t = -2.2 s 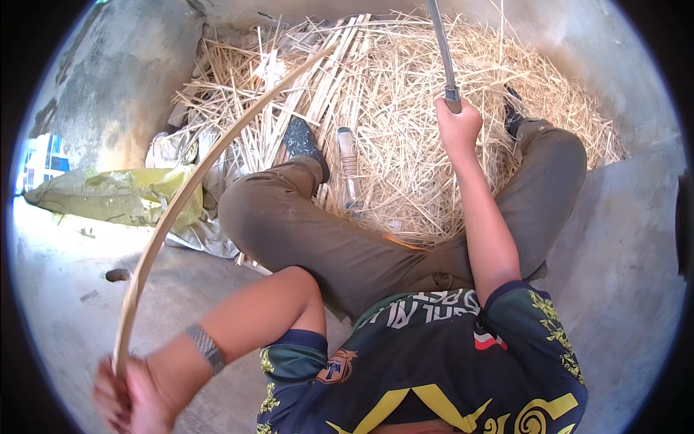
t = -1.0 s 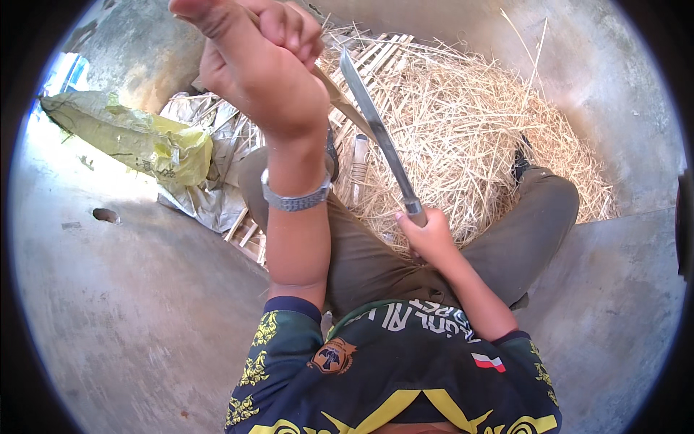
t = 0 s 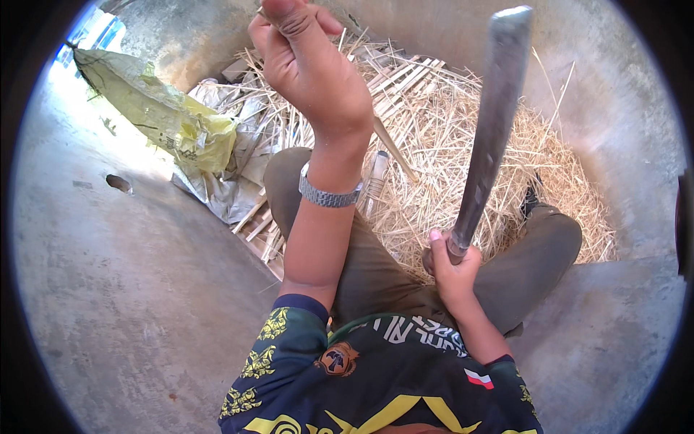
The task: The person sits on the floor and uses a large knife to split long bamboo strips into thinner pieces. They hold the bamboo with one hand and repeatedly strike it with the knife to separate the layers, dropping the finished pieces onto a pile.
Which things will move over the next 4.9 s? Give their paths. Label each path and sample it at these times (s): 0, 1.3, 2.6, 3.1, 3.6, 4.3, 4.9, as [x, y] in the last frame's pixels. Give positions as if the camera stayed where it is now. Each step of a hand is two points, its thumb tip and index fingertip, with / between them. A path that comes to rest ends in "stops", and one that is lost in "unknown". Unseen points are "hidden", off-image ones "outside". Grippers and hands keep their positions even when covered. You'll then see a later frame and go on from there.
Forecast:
long bamboo strip: [381, 130] [396, 103] [404, 128] [421, 7] [429, 23] [416, 122] hidden
large steel knife: [488, 146] [456, 149] [541, 151] [512, 155] [473, 147] [446, 155] [450, 163]
left hand: [279, 5]/[339, 26] outside [421, 4]/outside [434, 15]/[431, 10] [444, 22]/[441, 21] [436, 19]/[436, 17] [464, 30]/[465, 26]
right hand: [432, 236]/[432, 250] [434, 226]/[434, 239] [455, 215]/[456, 229] [448, 225]/[447, 238] [436, 229]/[444, 246] [436, 229]/[439, 244] [422, 226]/[426, 242]

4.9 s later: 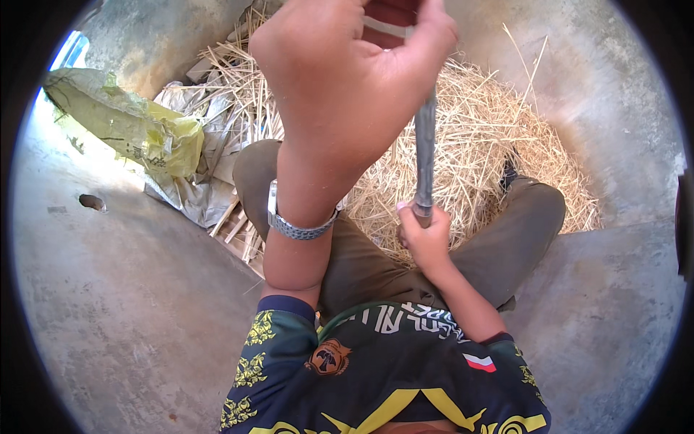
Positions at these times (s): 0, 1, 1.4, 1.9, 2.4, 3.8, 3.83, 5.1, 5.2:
long bamboo strip: hidden [391, 91] [387, 82] [403, 94] [378, 109] [278, 115] [289, 99] [363, 74] [345, 72]
large steel knife: [425, 141] [387, 109] [387, 138] [391, 160] [365, 135] [491, 88] [484, 85] [357, 113] [350, 114]
left hand: outside outside outside outside [183, 2]/[225, 26] unknown
right hand: [401, 208]/[407, 224] [381, 181]/[384, 193] [388, 190]/[390, 198] [395, 203]/[397, 209] [382, 191]/[384, 194] [474, 125]/[481, 129] [469, 133]/[476, 138] [365, 173]/[369, 185] [365, 172]/[369, 183]

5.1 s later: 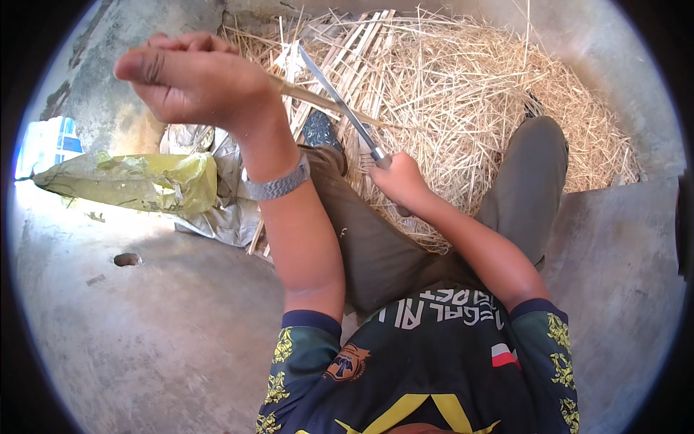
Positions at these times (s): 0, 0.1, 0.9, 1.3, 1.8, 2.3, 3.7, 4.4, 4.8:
long bamboo strip: [298, 92] [281, 97] [258, 110] [267, 104] [286, 112] [279, 108] [274, 86] [277, 98] [283, 98]
large steel knife: [345, 109] [338, 111] [364, 101] [328, 99] [331, 89] [349, 84] [342, 114] [346, 93] [347, 107]
left hand: [110, 85]/[180, 47] [103, 101]/[168, 67] [111, 112]/[171, 94] [129, 106]/[195, 84] [135, 99]/[198, 85] [137, 104]/[191, 89] [198, 41]/[185, 48] [204, 32]/[203, 31] [224, 22]/[228, 17]
right hand: [371, 169]/[379, 179] [371, 167]/[379, 176] [383, 160]/[388, 168] [369, 171]/[376, 178] [368, 179]/[374, 188] [367, 182]/[371, 187] [378, 167]/[385, 175] [382, 171]/[392, 182] [383, 170]/[390, 180]

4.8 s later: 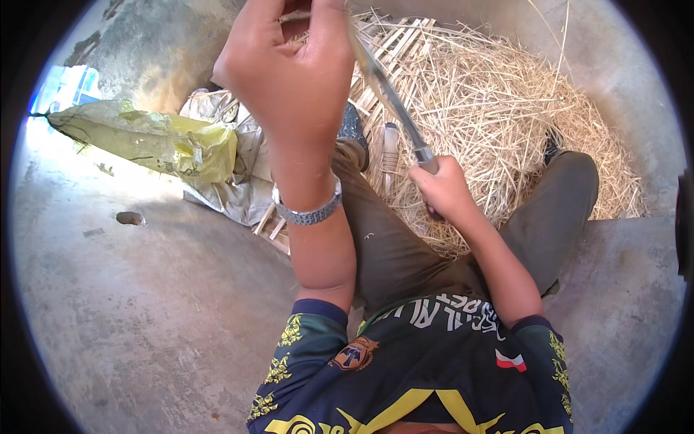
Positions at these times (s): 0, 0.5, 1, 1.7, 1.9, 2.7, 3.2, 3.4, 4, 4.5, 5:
long bamboo strip: [365, 67] [377, 65] [368, 64] [348, 65] outside [365, 60] [357, 62] [359, 54] [382, 61] [380, 61] [374, 65]
large steel knife: [394, 100] [402, 86] [401, 101] [467, 68] [417, 117] [511, 91] [495, 98] [403, 120] [409, 117] [403, 122] [408, 125]
right hand: [418, 166]/[422, 177] [418, 168]/[427, 178] [422, 166]/[429, 175] [447, 166]/[454, 174] [436, 188]/[445, 197] [446, 187]/[453, 200] [453, 181]/[457, 191] [425, 200]/[431, 210] [423, 208]/[433, 220] [426, 207]/[432, 219] [431, 195]/[437, 205]

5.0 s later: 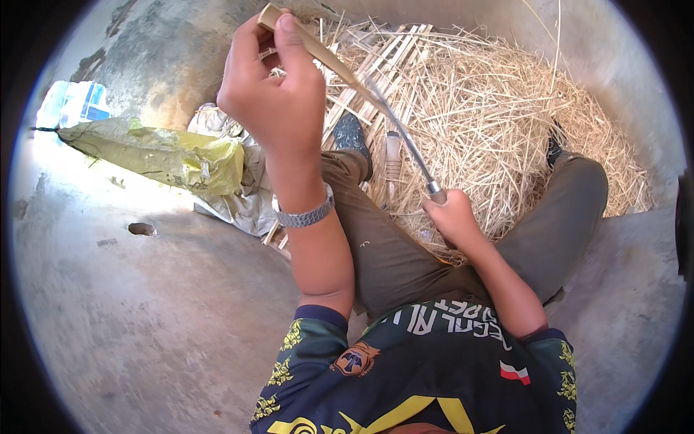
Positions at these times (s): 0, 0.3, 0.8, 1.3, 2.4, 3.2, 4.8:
long bamboo strip: [354, 82] [345, 82] [349, 86] [336, 84] [353, 75] [352, 78] [392, 115]
large steel knife: [403, 135] [465, 100] [423, 101] [424, 91] [427, 134] [378, 109] [418, 159]
left hand: [298, 19]/[294, 16] [284, 21]/[281, 15] [291, 21]/[289, 14] [272, 23]/[269, 17] [289, 19]/[285, 16] [265, 29]/[264, 23] [345, 29]/[362, 33]
right hand: [430, 203]/[436, 212] [447, 175]/[454, 192] [440, 188]/[448, 204] [427, 170]/[433, 185] [426, 179]/[428, 186] [389, 158]/[393, 164] [423, 202]/[424, 206]

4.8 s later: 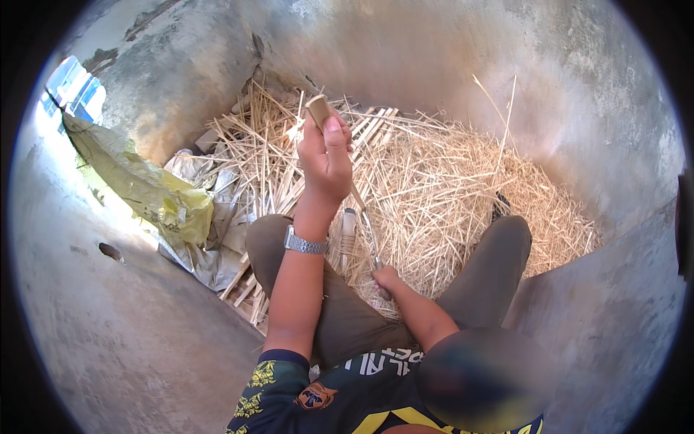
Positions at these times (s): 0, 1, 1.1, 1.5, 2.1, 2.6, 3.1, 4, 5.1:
long bamboo strip: [355, 193] [347, 200] [347, 201] [347, 202] [340, 197] [244, 124] [304, 183] [299, 182] [330, 181]
large steel knife: [371, 233] [371, 236] [371, 237] [371, 237] [381, 183] [328, 187] [326, 183] [322, 176] [341, 174]
left hand: [332, 120]/[342, 124] [333, 119]/[342, 122] [332, 119]/[342, 122] [332, 119]/[343, 122] [318, 117]/[329, 121] [250, 121]/[276, 131] [220, 137]/[266, 146] [240, 132]/[264, 155] [268, 128]/[279, 158]
right hand: [373, 272]/[374, 277] [374, 271]/[375, 275] [373, 272]/[375, 275] [373, 272]/[375, 276] [372, 227]/[373, 238] [345, 239]/[353, 252] [342, 240]/[350, 252] [338, 240]/[343, 247] [352, 233]/[358, 239]

